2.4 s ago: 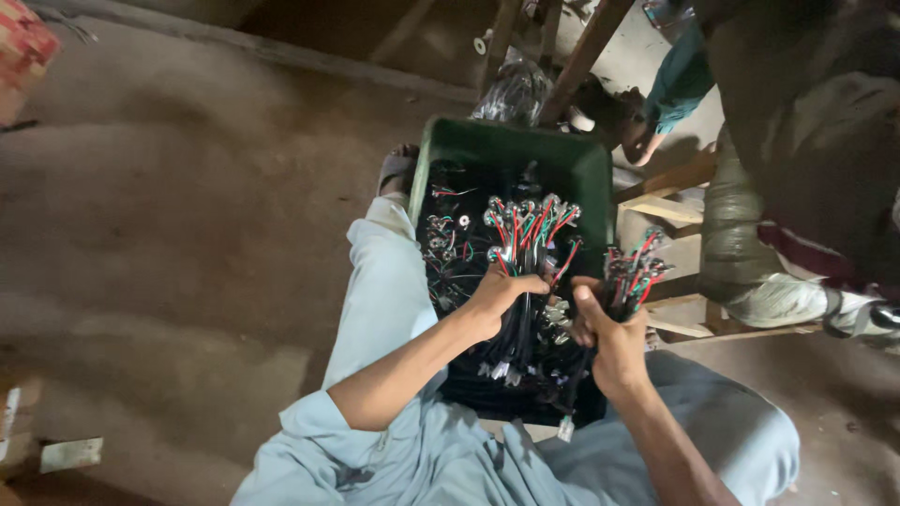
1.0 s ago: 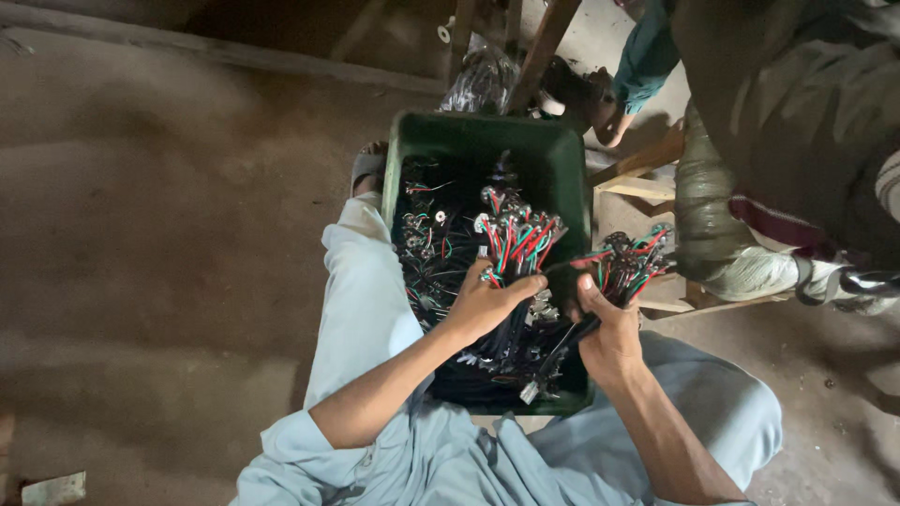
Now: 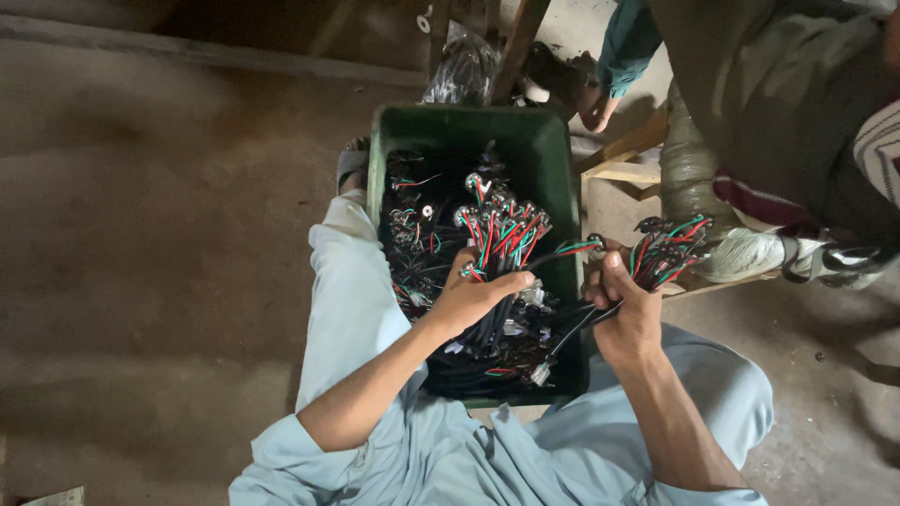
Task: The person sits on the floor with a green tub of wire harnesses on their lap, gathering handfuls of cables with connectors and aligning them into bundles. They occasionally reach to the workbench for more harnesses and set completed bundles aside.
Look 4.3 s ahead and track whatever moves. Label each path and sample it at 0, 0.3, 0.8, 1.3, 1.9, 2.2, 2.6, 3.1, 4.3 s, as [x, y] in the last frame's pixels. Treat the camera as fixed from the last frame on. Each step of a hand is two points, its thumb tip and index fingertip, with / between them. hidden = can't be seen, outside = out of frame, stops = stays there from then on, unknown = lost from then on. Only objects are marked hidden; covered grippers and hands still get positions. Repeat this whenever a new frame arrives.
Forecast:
bundle of black wire harnesses with red and green ends: [492, 274] [491, 276] [461, 257] [409, 247] [358, 217] [403, 237] [514, 297] [474, 276] outside
bundle of black wire harnesses with red and green ends: [643, 278] [639, 277] [660, 279] [666, 276] [709, 283] [697, 267] [654, 265] [671, 256] [619, 242]
left hand: [528, 281]/[520, 283] [518, 279]/[519, 273] [485, 242]/[493, 254] [400, 210]/[399, 217] [327, 178]/[323, 199] [430, 212]/[423, 213] [546, 315]/[545, 305] [520, 286]/[513, 269] outside
right hand: [612, 254]/[611, 260] [606, 256]/[611, 279] [632, 259]/[632, 267] [620, 257]/[627, 258] [688, 249]/[705, 254] [674, 243]/[675, 262] [616, 245]/[621, 251] [642, 234]/[643, 240] [582, 234]/[591, 251]

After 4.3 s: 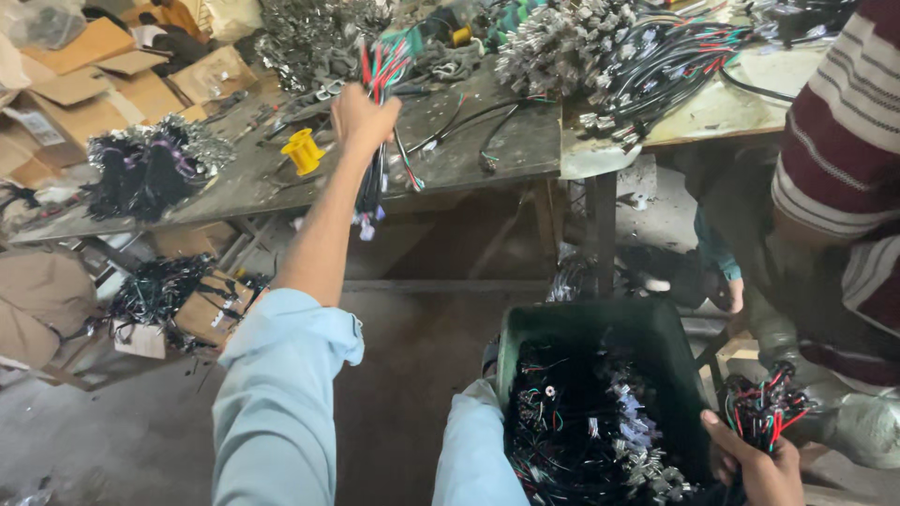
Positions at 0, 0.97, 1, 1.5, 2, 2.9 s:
bundle of black wire harnesses with red and green ends: [374, 126] [443, 140] [443, 139] [364, 259] [442, 337] [504, 388]
bundle of black wire harnesses with red and green ends: [757, 429] [727, 442] [728, 441] [741, 442] [775, 460] [762, 457]
left hand: [395, 101]/[386, 107] [476, 138]/[472, 114] [474, 138]/[469, 113] [399, 249]/[382, 231] [465, 329]/[457, 319] [524, 375]/[516, 371]
right hand: [707, 419]/[724, 440] [683, 434]/[705, 456] [683, 432]/[706, 456] [690, 434]/[710, 446] [728, 447]/[742, 452] [723, 458]/[734, 462]

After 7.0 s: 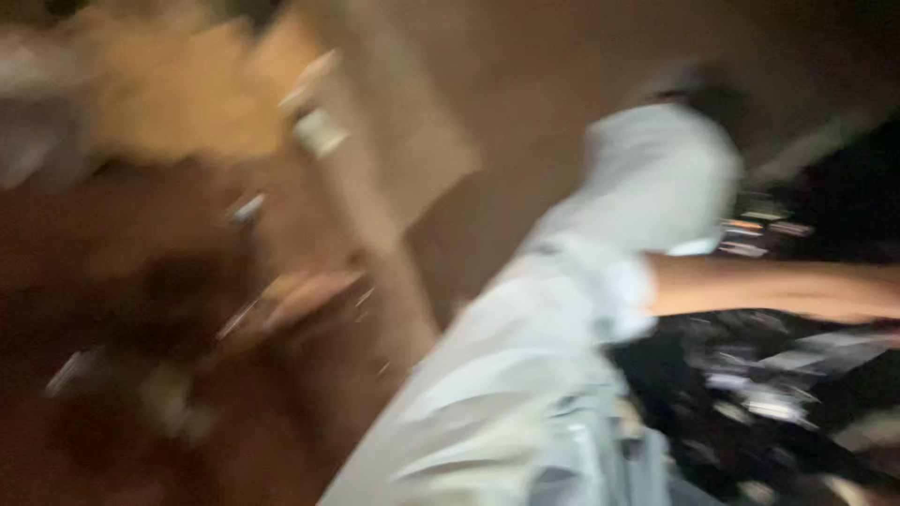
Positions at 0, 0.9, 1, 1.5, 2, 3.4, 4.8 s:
bundle of black wire harnesses with red and green ends: hidden [855, 347] [875, 351] [882, 334] [876, 351] [843, 373] [882, 369]
left hand: outside [895, 380]/[879, 382] [899, 387]/[883, 388] outside outside [884, 399]/[875, 397] outside
right hand: [814, 403]/[846, 353] outside outside outside outside outside outside/[896, 422]

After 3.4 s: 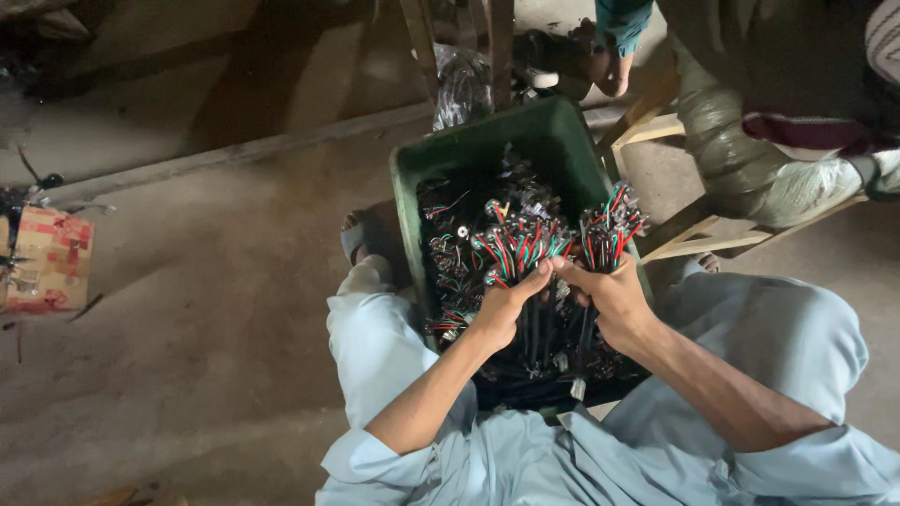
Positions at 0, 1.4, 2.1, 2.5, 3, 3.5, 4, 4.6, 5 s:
bundle of black wire harnesses with red and green ends: [523, 278] [515, 265] [517, 265] [500, 268] [490, 267] [480, 265] [508, 269] [502, 262] [506, 268]
bundle of black wire harnesses with red and green ends: [602, 256] [599, 238] [573, 241] [591, 243] [595, 241] [600, 248] [595, 246] [611, 245] [607, 247]
left hand: [543, 267]/[551, 263] [549, 265]/[549, 253] [539, 271]/[541, 259] [538, 267]/[538, 261] [525, 258]/[520, 259] [508, 250]/[508, 251] [546, 269]/[545, 251] [524, 255]/[533, 255] [542, 268]/[539, 267]
right hand: [556, 264]/[566, 266] [557, 253]/[571, 258] [557, 268]/[585, 248] [559, 270]/[564, 258] [558, 270]/[561, 256] [563, 256]/[570, 267] [561, 256]/[561, 257] [596, 219]/[594, 235] [587, 236]/[592, 255]

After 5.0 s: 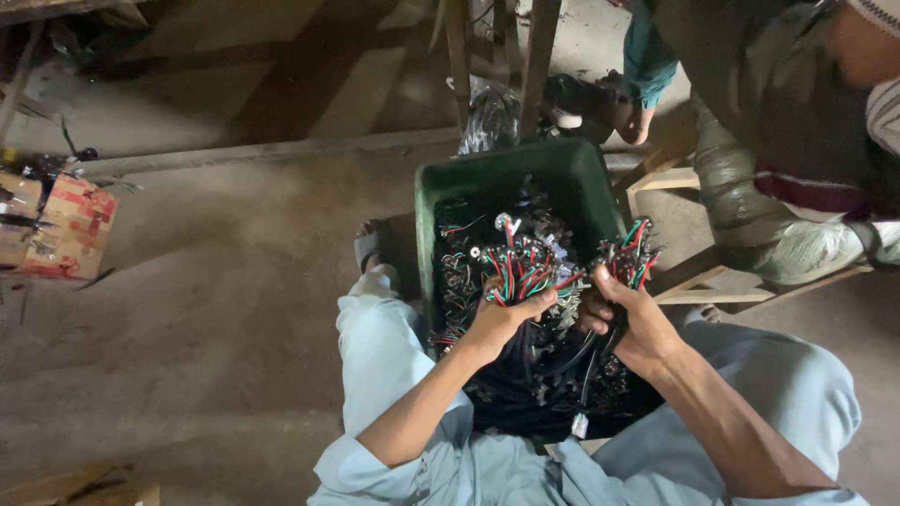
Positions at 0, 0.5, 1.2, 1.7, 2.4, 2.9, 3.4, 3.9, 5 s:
bundle of black wire harnesses with red and green ends: [517, 292] [501, 284] [518, 302] [511, 295] [527, 313] [490, 291] [519, 302] [517, 292] [517, 301]
bundle of black wire harnesses with red and green ends: [619, 284] [617, 290] [611, 301] [624, 295] [612, 297] [630, 294] [602, 295] [617, 291] [608, 295]
left hand: [552, 296]/[550, 296] [537, 286]/[532, 282] [556, 307]/[557, 293] [527, 282]/[538, 289] [556, 326]/[555, 312] [518, 281]/[516, 280] [554, 300]/[556, 291] [538, 287]/[542, 289] [555, 303]/[552, 297]
right hand: [600, 270]/[603, 290] [581, 294]/[602, 293] [577, 295]/[579, 284] [603, 278]/[603, 285] [584, 296]/[589, 303] [594, 293]/[606, 292] [565, 293]/[565, 288] [602, 292]/[592, 290] [583, 294]/[582, 305]

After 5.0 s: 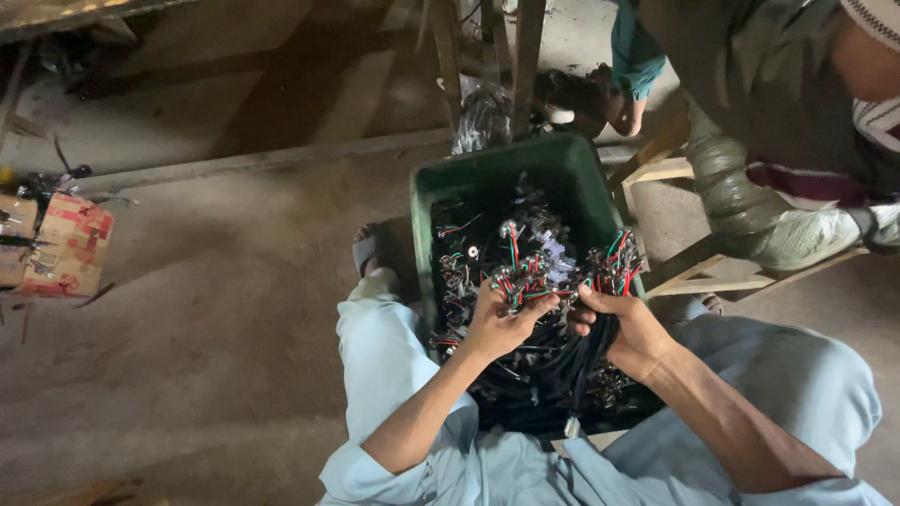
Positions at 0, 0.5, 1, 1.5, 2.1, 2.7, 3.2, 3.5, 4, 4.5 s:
bundle of black wire harnesses with red and green ends: [517, 298] [507, 289] [528, 298] [517, 297] [512, 304] [520, 306] [518, 293] [499, 280] [524, 292] [503, 268]
bundle of black wire harnesses with red and green ends: [609, 288] [616, 287] [605, 295] [593, 299] [614, 297] [615, 289] [602, 284] [617, 269] [594, 274] [627, 270]
left hand: [556, 297]/[553, 292] [545, 286]/[541, 288] [554, 299]/[553, 287] [549, 297]/[544, 285] [536, 293]/[536, 281] [552, 310]/[550, 295] [543, 307]/[540, 300] [530, 274]/[524, 268] [555, 295]/[553, 284] [534, 273]/[525, 280]
right hand: [584, 288]/[584, 299] [574, 297]/[585, 283] [568, 297]/[564, 284] [551, 317]/[560, 298] [586, 303]/[593, 291] [576, 290]/[576, 291] [569, 312]/[583, 276] [571, 281]/[588, 280] [564, 274]/[555, 280] [595, 262]/[588, 265]

